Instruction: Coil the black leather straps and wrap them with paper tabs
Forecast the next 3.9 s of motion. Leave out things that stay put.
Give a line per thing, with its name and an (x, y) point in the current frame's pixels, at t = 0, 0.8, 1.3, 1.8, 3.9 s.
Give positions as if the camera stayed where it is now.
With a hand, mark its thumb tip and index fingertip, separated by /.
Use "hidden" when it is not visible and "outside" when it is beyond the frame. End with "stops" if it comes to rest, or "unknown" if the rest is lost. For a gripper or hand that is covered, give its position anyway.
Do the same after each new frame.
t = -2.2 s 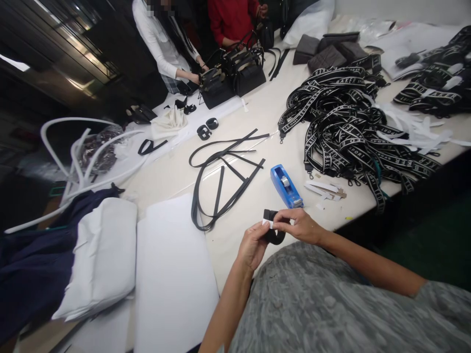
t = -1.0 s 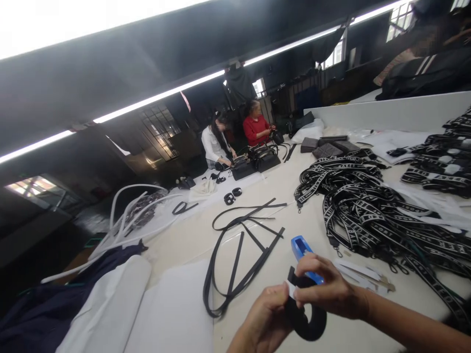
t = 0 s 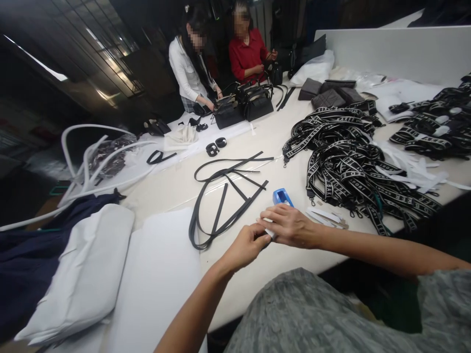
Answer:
coiled black leather strap with white tab: (269, 231) (217, 162) (230, 147) stops
long black leather strap: (203, 188) (203, 188) (203, 188) (215, 170) (147, 252)
left hand: (278, 236)/(273, 248) (222, 163)/(221, 163) (232, 147)/(230, 146) (235, 154)/(236, 158) outside/(78, 303)
right hand: (269, 234)/(258, 225) (278, 186)/(276, 179) unknown

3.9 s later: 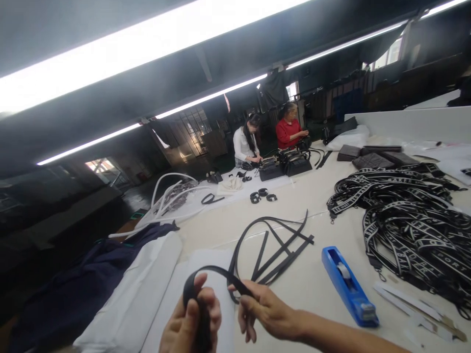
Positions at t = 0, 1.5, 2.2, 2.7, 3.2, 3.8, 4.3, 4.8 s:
long black leather strap: (206, 273) (233, 293) (210, 261) (246, 281) (209, 253) (225, 252) (242, 276) (236, 265)
left hand: (198, 294)/(199, 275) (228, 322)/(248, 320) (202, 257)/(203, 241) (249, 287)/(261, 282) (217, 268)/(222, 248) (249, 258)/(247, 247) unknown
right hand: (242, 295)/(228, 294) (241, 252)/(241, 258) (246, 282)/(238, 285) (285, 253)/(271, 241) (245, 255)/(227, 253) (293, 276)/(258, 243) (272, 233)/(254, 222) (269, 248)/(263, 248)

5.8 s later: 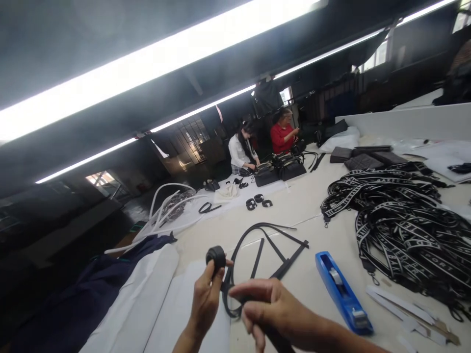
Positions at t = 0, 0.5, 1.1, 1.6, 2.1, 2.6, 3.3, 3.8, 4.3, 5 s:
long black leather strap: (216, 260) (251, 298) (218, 281) (239, 278) (263, 291) (261, 297) (249, 275) (249, 271) (266, 258) (274, 270)
right hand: (242, 313)/(227, 288) (242, 251)/(234, 251) (238, 296)/(229, 281) (251, 278)/(250, 285) (252, 266)/(261, 276) (259, 268)/(261, 254) (262, 261)/(250, 266) (261, 260)/(252, 260) (268, 266)/(265, 263) (283, 285)/(278, 269)

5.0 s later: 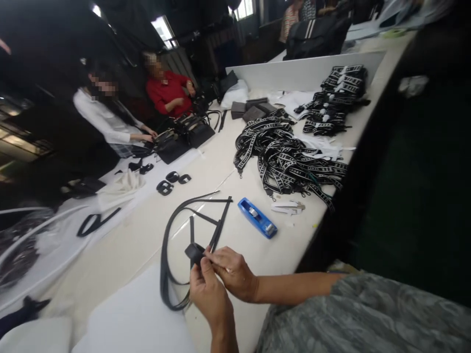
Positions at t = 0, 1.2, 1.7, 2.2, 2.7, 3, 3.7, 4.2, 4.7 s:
long black leather strap: (197, 256) (256, 295) (218, 270) (217, 262) (213, 262) (205, 267) (224, 259) (215, 265) (221, 270)
white paper tab: hidden (284, 207) (242, 220) (236, 251) (233, 243) (224, 260) (229, 263) (230, 266) (233, 274)
left hand: (203, 257)/(205, 250) (253, 308)/(261, 305) (224, 287)/(226, 276) (223, 278)/(220, 266) (218, 275)/(214, 265) (204, 276)/(204, 268) (227, 274)/(212, 262) (223, 272)/(219, 263) (228, 274)/(224, 265)
right hand: (209, 264)/(200, 252) (276, 216)/(276, 212) (248, 223)/(247, 219) (235, 264)/(235, 253) (239, 248)/(236, 244) (238, 254)/(233, 256) (231, 262)/(230, 262) (230, 267)/(232, 262) (235, 279)/(227, 275)

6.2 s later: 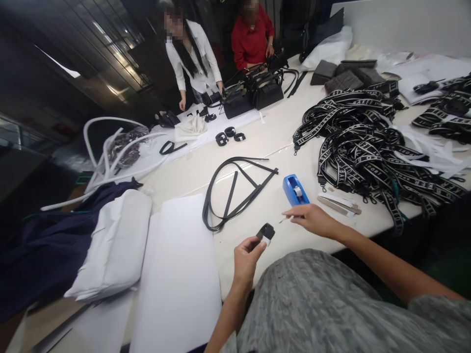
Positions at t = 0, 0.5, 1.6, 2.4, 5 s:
long black leather strap: (266, 234) (261, 229) (274, 260) (266, 270) hidden
white paper tab: (265, 240) (266, 232) (276, 262) (271, 259) hidden
bunch of white paper strips: (340, 200) (340, 200) (340, 200) (340, 200) (220, 135)
left hand: (267, 242)/(263, 238) (268, 235)/(266, 229) (280, 267)/(280, 260) (271, 261)/(273, 256) unknown
right hand: (286, 218)/(282, 213) (271, 233)/(263, 222) (283, 270)/(278, 268) (274, 261)/(272, 266) (218, 132)/(218, 134)

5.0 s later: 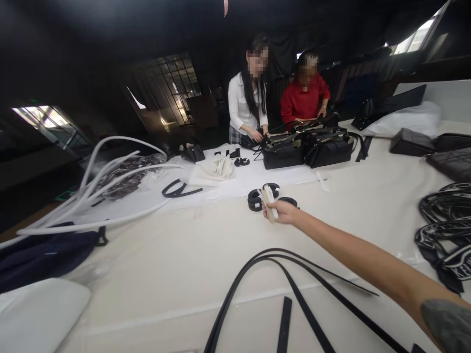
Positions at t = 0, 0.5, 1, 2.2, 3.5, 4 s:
right hand: (264, 195)/(261, 198) (293, 198)/(291, 197) unknown

